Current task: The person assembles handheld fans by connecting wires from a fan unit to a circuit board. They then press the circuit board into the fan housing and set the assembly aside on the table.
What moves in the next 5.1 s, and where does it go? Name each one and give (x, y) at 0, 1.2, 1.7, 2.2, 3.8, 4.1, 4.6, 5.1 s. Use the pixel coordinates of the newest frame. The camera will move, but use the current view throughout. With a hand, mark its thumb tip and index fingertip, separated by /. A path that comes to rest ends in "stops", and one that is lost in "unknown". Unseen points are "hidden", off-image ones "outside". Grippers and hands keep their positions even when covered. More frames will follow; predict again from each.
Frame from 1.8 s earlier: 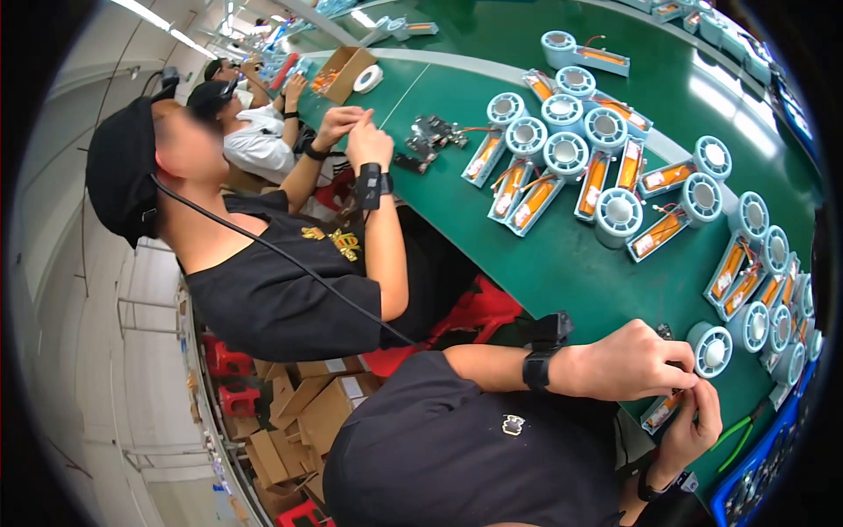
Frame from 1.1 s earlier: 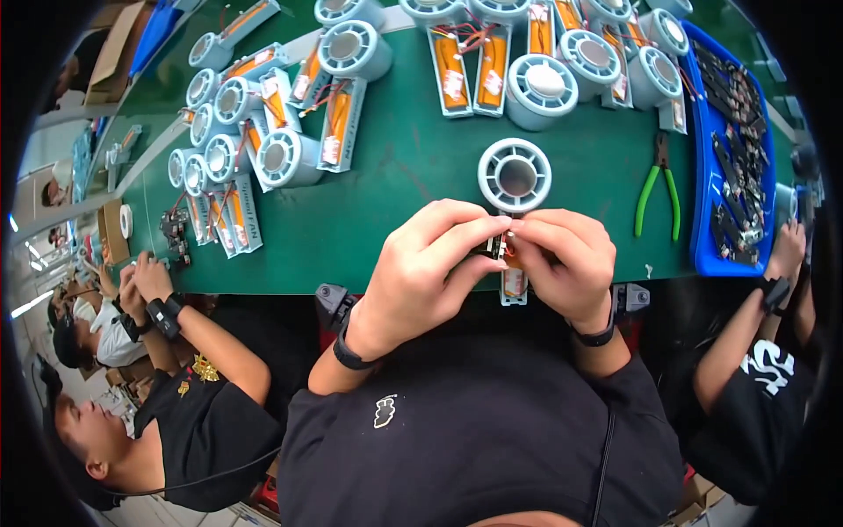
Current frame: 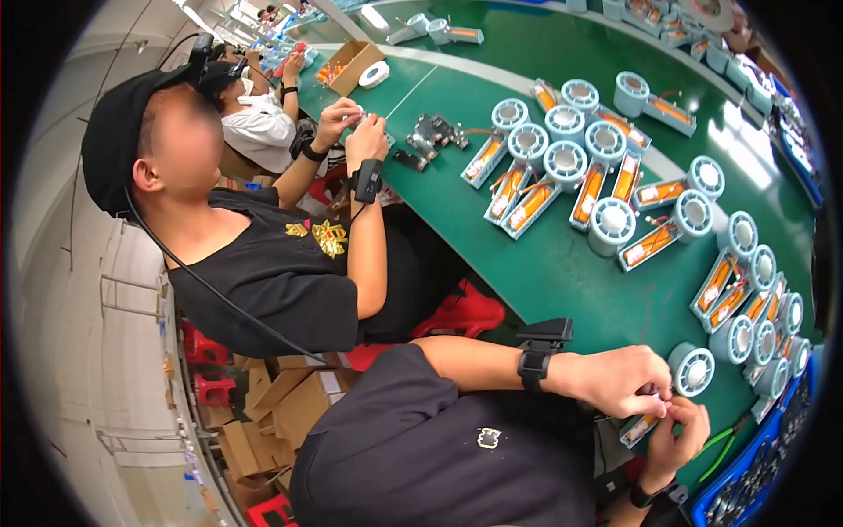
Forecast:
light blue handheld fan: (674, 389) (670, 395) (670, 399) (680, 403) (704, 393) (552, 65) (262, 104) (297, 4)
black circuit board: (651, 393) hidden hidden (679, 416) (684, 436) (601, 94) (261, 111) outside
left hand: (657, 413)/(661, 402) (682, 414)/(678, 398) (674, 388)/(676, 378) (667, 391)/(672, 388) (676, 388)/(679, 383) (729, 166)/(730, 163) (671, 114)/(675, 110) (654, 77)/(657, 76)
right hand: (668, 401)/(670, 411) (691, 412)/(697, 407) (676, 415)/(687, 399) (675, 424)/(690, 405) (683, 437)/(706, 395) (696, 410)/(722, 378) (711, 398)/(729, 378) (698, 402)/(706, 391)

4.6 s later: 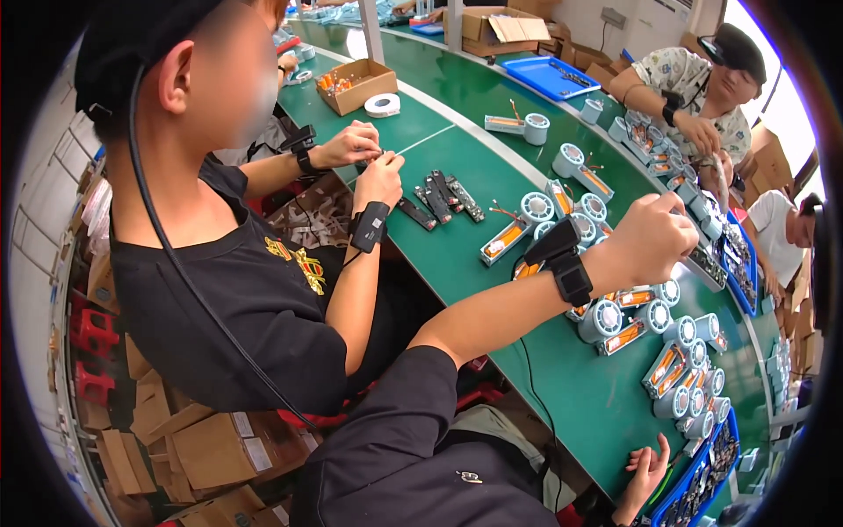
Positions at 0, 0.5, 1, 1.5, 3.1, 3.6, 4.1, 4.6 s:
light blue handheld fan: (698, 250) (694, 213) (711, 273) (736, 349) stops
black circuit board: (707, 266) (721, 196) (756, 296) (738, 302) (738, 302) (738, 302) hidden hidden
light blue handheld fan: (711, 329) (711, 329) (711, 329) hidden (643, 402) stops
black circuit board: hidden hidden hidden hidden hidden hidden (695, 473) (574, 395)
left hand: (675, 255)/(680, 254) (668, 222)/(671, 223) (673, 257)/(675, 258) (730, 375)/(730, 353) (611, 437)/(626, 420) (597, 453)/(605, 442) (594, 428)/(598, 413) (576, 395)/(581, 375)
right hand: (648, 446)/(661, 431) (638, 450)/(644, 442) (629, 454)/(633, 447) (630, 453)/(631, 447) unknown

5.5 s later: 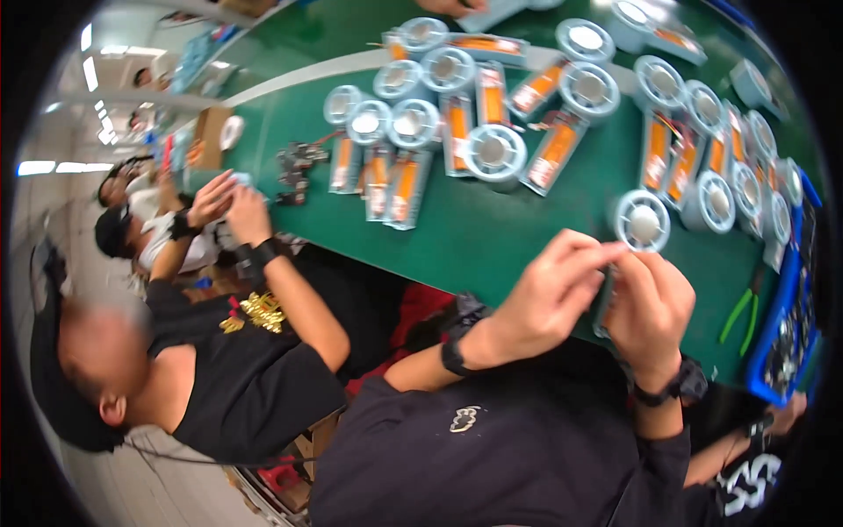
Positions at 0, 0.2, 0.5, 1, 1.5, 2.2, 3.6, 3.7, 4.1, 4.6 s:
black circuit board: (580, 274) (592, 272) (589, 269) (591, 262) (595, 266) (581, 273) (566, 260) (564, 259) (567, 260) (550, 254)
left hand: (588, 278)/(617, 245) (594, 282)/(614, 247) (595, 281)/(614, 250) (593, 273)/(613, 248) (600, 276)/(616, 252) (588, 287)/(606, 267) (576, 274)/(588, 250) (576, 270)/(589, 247) (574, 266)/(587, 244) (559, 261)/(574, 239)
right hand: (618, 273)/(616, 258) (621, 268)/(618, 257) (618, 264)/(621, 259) (616, 261)/(616, 254) (621, 261)/(622, 259) (606, 266)/(632, 268) (627, 269)/(635, 271) (633, 261)/(639, 262) (647, 270)/(650, 263) (647, 283)/(644, 267)

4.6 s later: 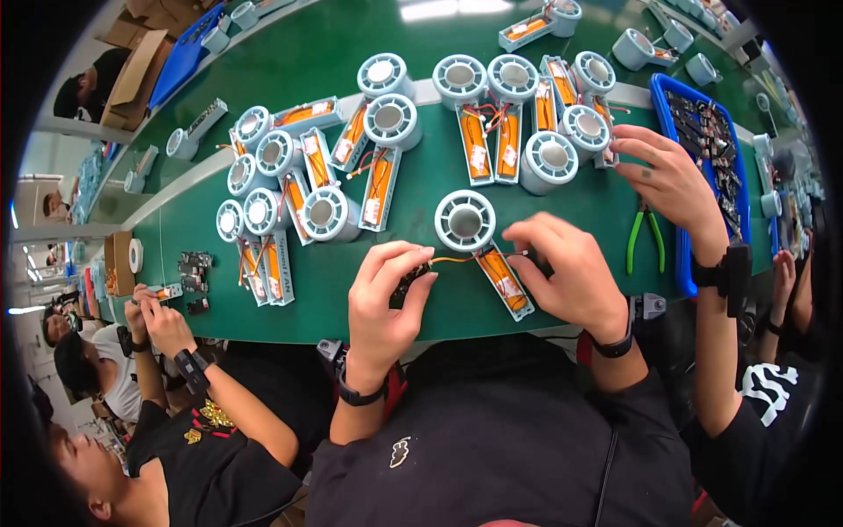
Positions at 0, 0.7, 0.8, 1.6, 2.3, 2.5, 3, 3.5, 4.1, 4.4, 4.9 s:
black circuit board: (412, 274) (432, 267) (443, 276) (453, 265) (464, 270) (470, 278) (473, 275) (470, 277) (490, 271) (487, 273) (493, 290)
left hand: (426, 276)/(426, 253) (442, 276)/(448, 253) (453, 280)/(461, 255) (463, 282)/(465, 249) (470, 279)/(470, 248) (478, 287)/(482, 255) (479, 283)/(481, 253) (473, 289)/(481, 261) (482, 278)/(488, 247) (485, 281)/(488, 251) (496, 298)/(497, 266)
right hand: (520, 260)/(508, 248) (513, 275)/(505, 273) (508, 270)/(504, 267) (477, 258)/(472, 255) (485, 263)/(479, 262) (491, 265)/(485, 264) (493, 262)/(487, 262) (490, 270)/(480, 268) (506, 263)/(493, 264) (506, 256)/(496, 256) (513, 272)/(501, 269)

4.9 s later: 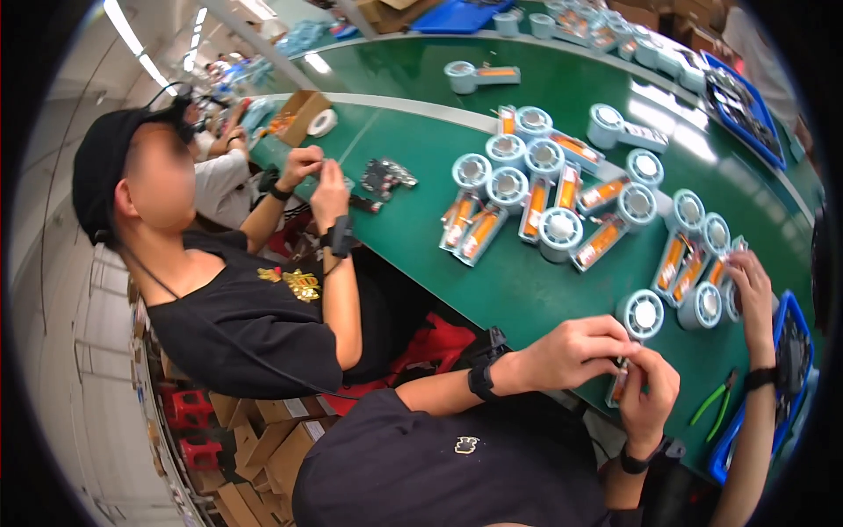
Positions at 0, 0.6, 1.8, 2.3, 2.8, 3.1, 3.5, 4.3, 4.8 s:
light blue handheld fan: (632, 337) (627, 327) (624, 323) (628, 324) (619, 331) (624, 330) (621, 325) stops
black circuit board: (616, 361) (606, 348) (602, 345) (604, 346) (586, 323) (590, 338) (597, 335) (601, 314) (599, 298)
left hand: (610, 369)/(633, 346) (598, 360)/(624, 332) (594, 352)/(617, 331) (599, 345)/(618, 331) (580, 334)/(599, 309) (580, 343)/(605, 324) (581, 345)/(606, 323) (595, 350)/(614, 328) (588, 351)/(605, 342)
right hand: (632, 359)/(628, 351) (620, 351)/(622, 346) (616, 350)/(620, 341) (610, 351)/(617, 341) (617, 372)/(629, 369) (626, 345)/(633, 341) (611, 343)/(623, 337) (619, 343)/(620, 340) (611, 345)/(614, 339)

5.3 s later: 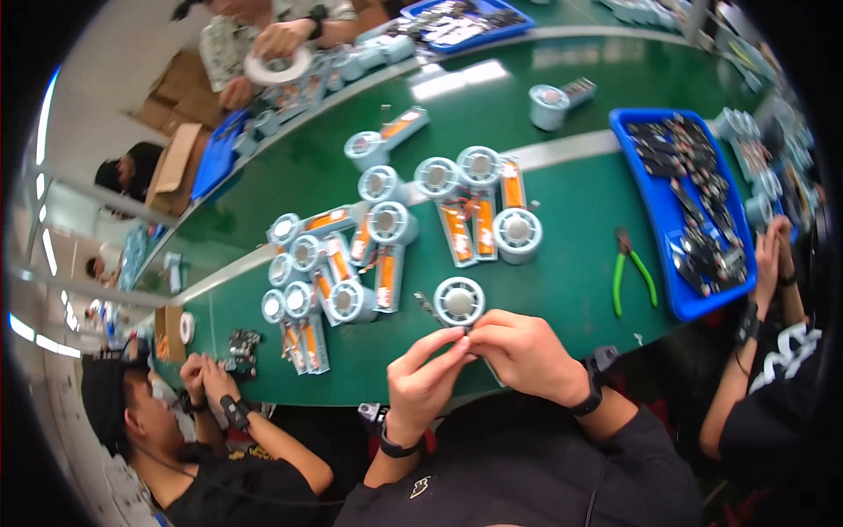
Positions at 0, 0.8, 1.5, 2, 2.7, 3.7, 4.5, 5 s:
light blue handheld fan: (469, 320) (476, 311) (476, 320) (476, 320) (476, 320) (477, 322) (491, 312) (467, 311)
black circuit board: (436, 315) (437, 310) (432, 315) (438, 310) (443, 313) (511, 363) (524, 318) (503, 321)
light blue handheld fan: (382, 138) (382, 138) (382, 138) (462, 127) (561, 156) (530, 176) stops
left hand: (458, 352)/(463, 339) (463, 342)/(464, 329) (473, 348)/(461, 321) (482, 348)/(470, 321) (477, 339)/(474, 324) (504, 336)/(508, 318) (514, 319)/(508, 317) (494, 329)/(489, 321)
right hand: (476, 350)/(468, 345) (482, 348)/(464, 337) (514, 341)/(477, 338) (477, 124)/(442, 123) (531, 125)/(566, 123) (521, 367)/(530, 354) (540, 323)/(553, 315) (520, 337)/(536, 327)

